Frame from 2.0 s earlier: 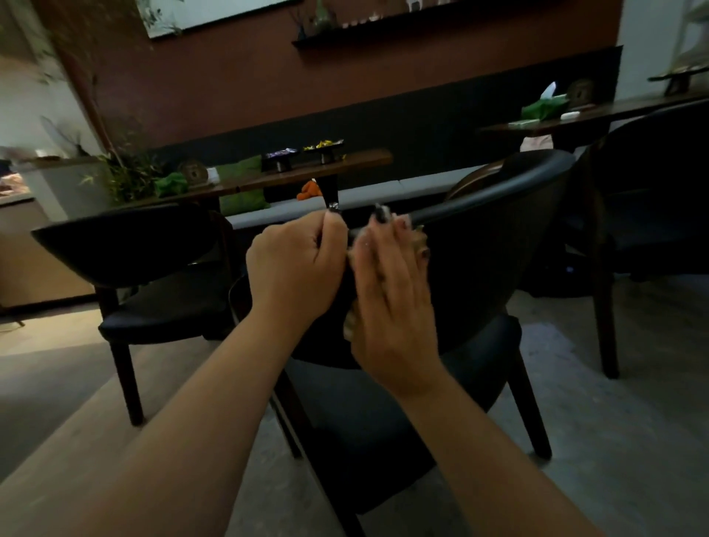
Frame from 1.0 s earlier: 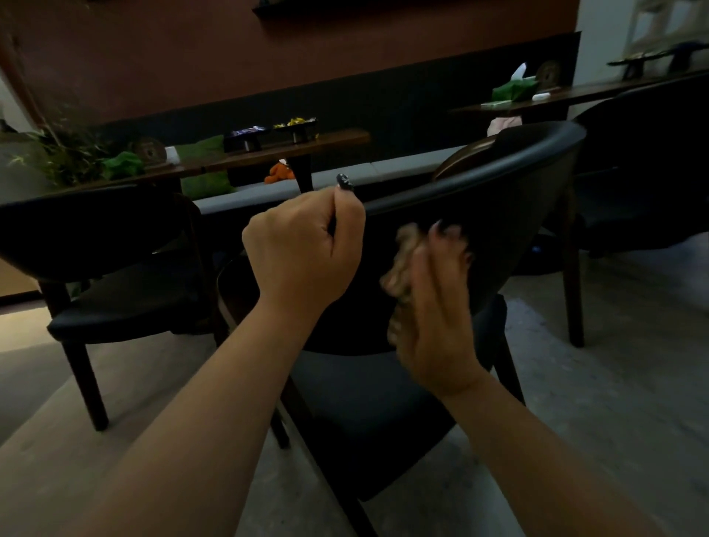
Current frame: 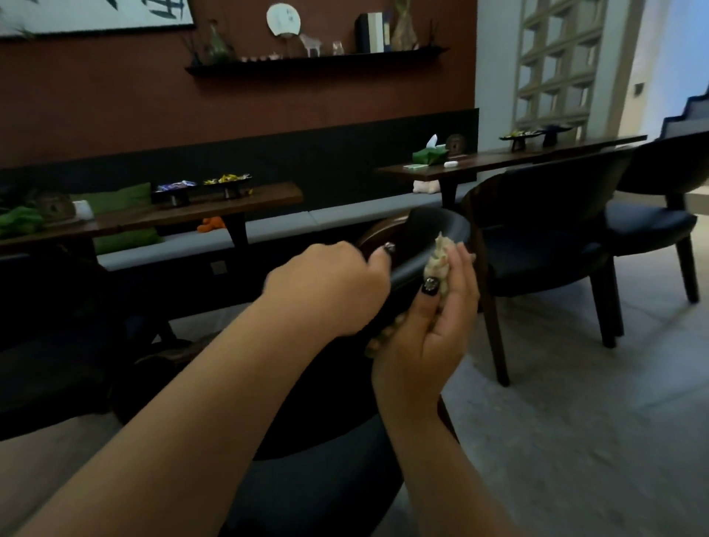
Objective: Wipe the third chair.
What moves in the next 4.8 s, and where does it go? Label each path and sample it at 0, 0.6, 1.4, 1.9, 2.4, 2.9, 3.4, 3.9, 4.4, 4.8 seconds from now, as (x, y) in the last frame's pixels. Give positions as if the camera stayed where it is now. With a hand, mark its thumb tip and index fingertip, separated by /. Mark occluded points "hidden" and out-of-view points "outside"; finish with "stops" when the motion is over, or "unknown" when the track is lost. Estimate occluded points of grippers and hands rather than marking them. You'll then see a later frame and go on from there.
checkered cleaning cloth: (434, 277) (449, 257) (426, 247) (423, 275) (427, 278) (427, 318) (445, 277) (453, 248) (455, 266) (417, 314)
left hand: (382, 254)/(364, 273) (465, 217)/(447, 228) (465, 213)/(447, 201) (468, 212)/(459, 215) (470, 212)/(457, 216) (469, 212)/(448, 213) (476, 224)/(461, 222) (468, 233)/(462, 228) (445, 229)/(452, 252) (451, 228)/(452, 263)
right hand: (433, 286)/(450, 251) (463, 236)/(461, 219) (421, 226)/(409, 228) (418, 261)/(417, 262) (422, 267)/(414, 270) (443, 306)/(436, 291) (453, 273)/(450, 254) (450, 224)/(430, 230) (460, 266)/(465, 234) (422, 322)/(433, 274)

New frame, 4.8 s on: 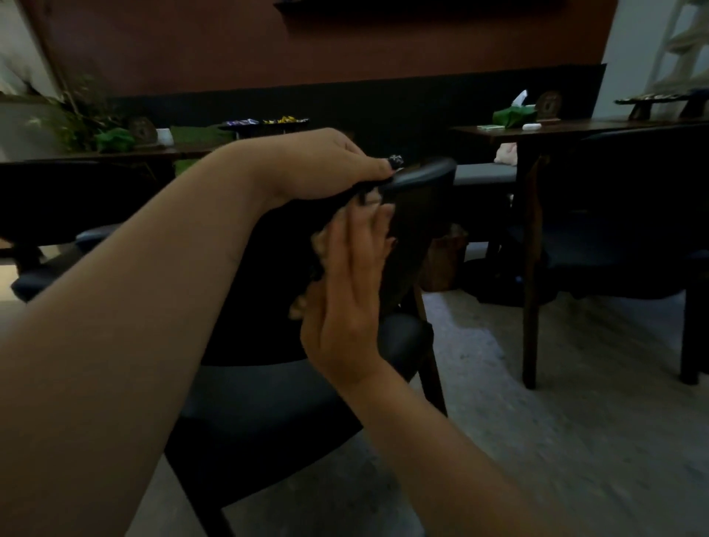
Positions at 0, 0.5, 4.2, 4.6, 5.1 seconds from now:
checkered cleaning cloth: (321, 255) (310, 294) (261, 404) (263, 419) (256, 447)
left hand: (392, 167)/(384, 208) (320, 163)/(285, 229) (197, 422)/(125, 402) (169, 401)/(127, 391) (172, 405)/(127, 393)
right hand: (328, 265)/(348, 213) (294, 325)/(261, 313) (274, 432)/(259, 412) (253, 431)/(247, 412) (246, 481)/(230, 467)

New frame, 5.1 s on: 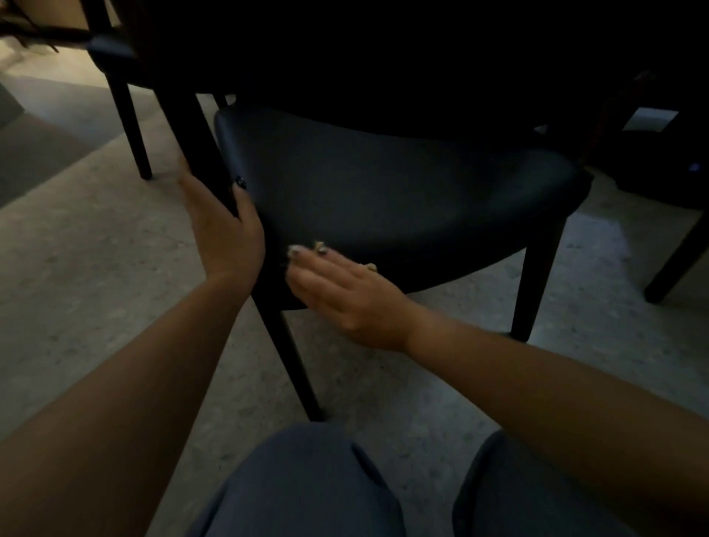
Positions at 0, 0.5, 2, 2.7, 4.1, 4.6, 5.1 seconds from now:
checkered cleaning cloth: (330, 259) (386, 279) (513, 232) (543, 179) (417, 242) (440, 210) (468, 171)
left hand: (237, 183)/(184, 152) (256, 237)/(179, 197) (411, 221)/(417, 201) (330, 211)/(339, 190) (309, 207)/(320, 188) (309, 218)/(321, 195) (308, 217)/(319, 190)
right hand: (316, 291)/(298, 272) (385, 309)/(358, 297) (529, 230)/(520, 225) (548, 162)/(553, 143) (432, 262)/(415, 232) unknown

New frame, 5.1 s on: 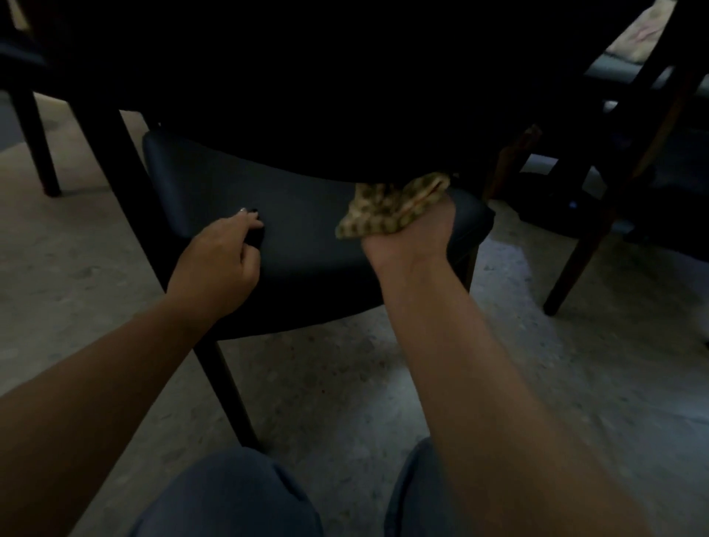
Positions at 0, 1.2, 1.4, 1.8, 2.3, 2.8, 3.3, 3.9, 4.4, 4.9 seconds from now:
checkered cleaning cloth: (391, 207) (407, 240) (409, 247) (519, 251) hidden outside outside outside outside outside
black chair with wooden arms: (310, 172) (310, 172) (310, 172) (310, 172) (310, 172) (310, 172) (310, 172) (310, 172) (310, 172) (337, 184)
left hand: (243, 245)/(255, 218) (332, 260)/(329, 229) (340, 253)/(336, 220) (485, 227)/(486, 200) unknown
right hand: (387, 198)/(379, 190) (402, 243)/(393, 222) (414, 223)/(401, 212) (522, 204)/(497, 202) outside outside outside outside outside outside

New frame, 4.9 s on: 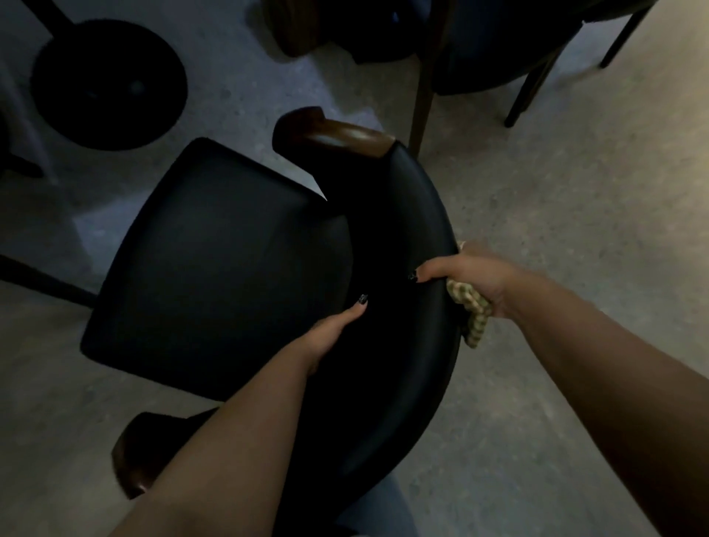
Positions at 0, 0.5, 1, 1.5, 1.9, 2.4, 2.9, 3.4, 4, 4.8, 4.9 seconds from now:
checkered cleaning cloth: (471, 307) (418, 285) (216, 177) (131, 105) (97, 182) (176, 132) (190, 35) (220, 16) (248, 66) (205, 69) (191, 37)
black chair with wooden arms: (271, 299) (228, 258) (150, 192) (132, 152) (117, 173) (110, 130) stops
left hand: (373, 307)/(375, 328) (316, 268)/(306, 296) (159, 174)/(174, 223) (110, 118)/(136, 175) (83, 154)/(111, 197) (107, 120)/(119, 132) outside outside (181, 7)/(188, 16) (191, 60)/(165, 27) (191, 57)/(166, 25)
right hand: (415, 279)/(415, 271) (371, 241)/(374, 234) (185, 119)/(198, 114) (119, 60)/(114, 50) (76, 126)/(101, 129) (125, 67)/(177, 97) outside/(210, 5) outside (248, 55)/(244, 48) (207, 45)/(200, 55) (195, 20)/(184, 18)

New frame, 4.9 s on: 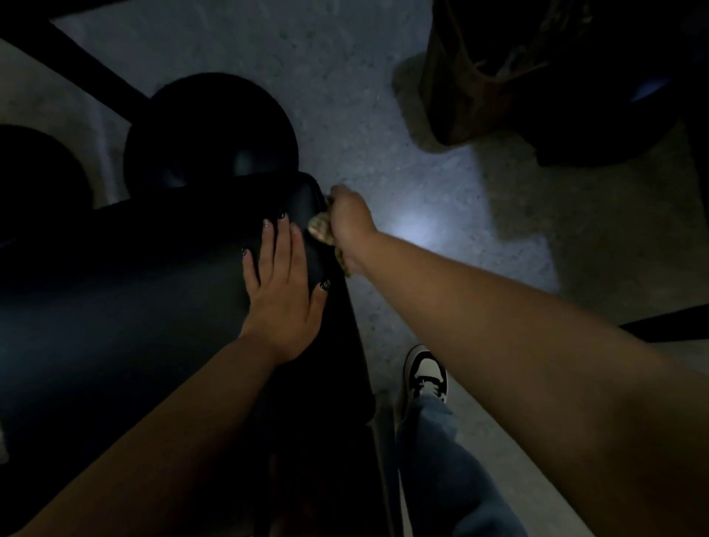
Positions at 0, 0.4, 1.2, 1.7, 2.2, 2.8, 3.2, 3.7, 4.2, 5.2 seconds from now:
checkered cleaning cloth: (326, 233) (341, 275) (293, 170) (283, 173) (197, 191) (47, 232) (12, 257) (7, 357) outside (181, 224)
left hand: (320, 280)/(290, 225) (319, 290)/(292, 223) (249, 354)/(199, 238) (235, 365)/(196, 260) (197, 356)/(172, 253) (43, 365)/(64, 283) outside outside outside (18, 331)/outside
right hand: (338, 197)/(323, 209) (345, 247)/(333, 252) (287, 147)/(273, 146) (277, 170)/(283, 150) (185, 184)/(192, 166) (46, 222)/(42, 237) outside/(10, 253) outside/(14, 404) outside (173, 252)/(166, 200)

